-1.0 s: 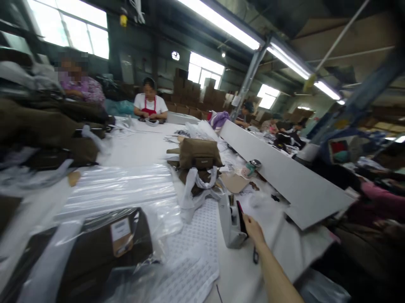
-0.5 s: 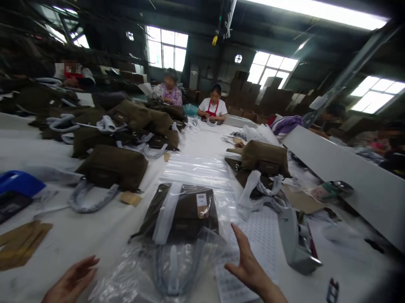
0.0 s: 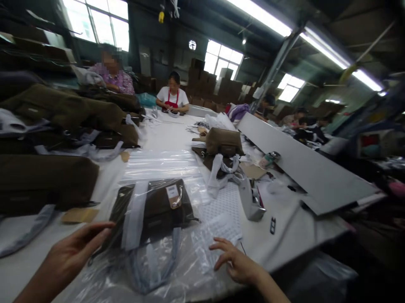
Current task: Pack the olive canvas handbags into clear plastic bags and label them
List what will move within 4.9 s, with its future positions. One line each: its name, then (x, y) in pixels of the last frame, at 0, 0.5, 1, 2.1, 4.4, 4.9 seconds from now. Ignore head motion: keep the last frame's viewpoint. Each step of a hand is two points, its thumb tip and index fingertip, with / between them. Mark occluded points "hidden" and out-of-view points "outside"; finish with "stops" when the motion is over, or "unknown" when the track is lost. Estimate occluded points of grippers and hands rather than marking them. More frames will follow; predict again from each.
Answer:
olive handbag in clear plastic bag: (151, 212) (151, 212) (151, 212) (151, 212) hidden (45, 252)
left hand: (108, 233)/(109, 227) (220, 216)/(217, 211) (219, 228)/(218, 220) (219, 212)/(218, 209) outside outside/(44, 217)
right hand: (234, 270)/(216, 276) (235, 230)/(235, 217) (234, 228)/(232, 220) (228, 222)/(230, 226) unknown

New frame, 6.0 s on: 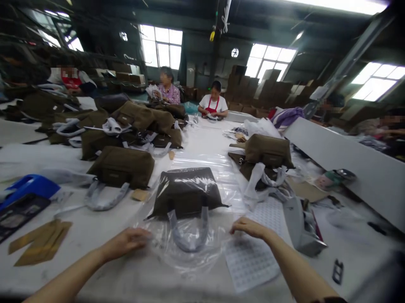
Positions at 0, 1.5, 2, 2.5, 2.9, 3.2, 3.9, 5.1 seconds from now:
olive handbag in clear plastic bag: (187, 194) (188, 196) (188, 197) (188, 198) (188, 197) (187, 199) (193, 196) (186, 206)
left hand: (148, 241)/(151, 237) (191, 215)/(190, 202) unknown
right hand: (231, 224)/(233, 232) (270, 262)/(264, 258) (325, 229)/(328, 226) (331, 266)/(341, 272) (193, 214)/(198, 210) (191, 190)/(191, 185) (219, 229)/(215, 232) (208, 226)/(207, 223)

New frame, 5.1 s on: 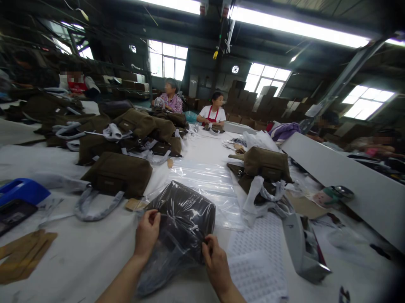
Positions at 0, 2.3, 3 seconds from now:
left hand: (157, 216)/(157, 217) (170, 240)/(165, 223) (154, 223)/(157, 231)
right hand: (205, 244)/(204, 241) (169, 222)/(171, 208) (217, 225)/(217, 216)

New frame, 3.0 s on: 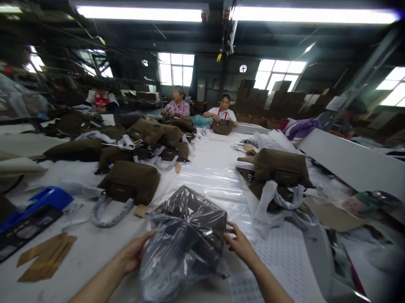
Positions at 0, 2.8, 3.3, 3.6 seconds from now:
olive canvas handbag with wrapped handles: (130, 182) (172, 261) (218, 262) (208, 296)
left hand: (159, 230)/(163, 238) (177, 202)/(178, 206) unknown
right hand: (224, 235)/(225, 224) (208, 274)/(208, 267) (251, 236)/(255, 246) (249, 261)/(252, 273)

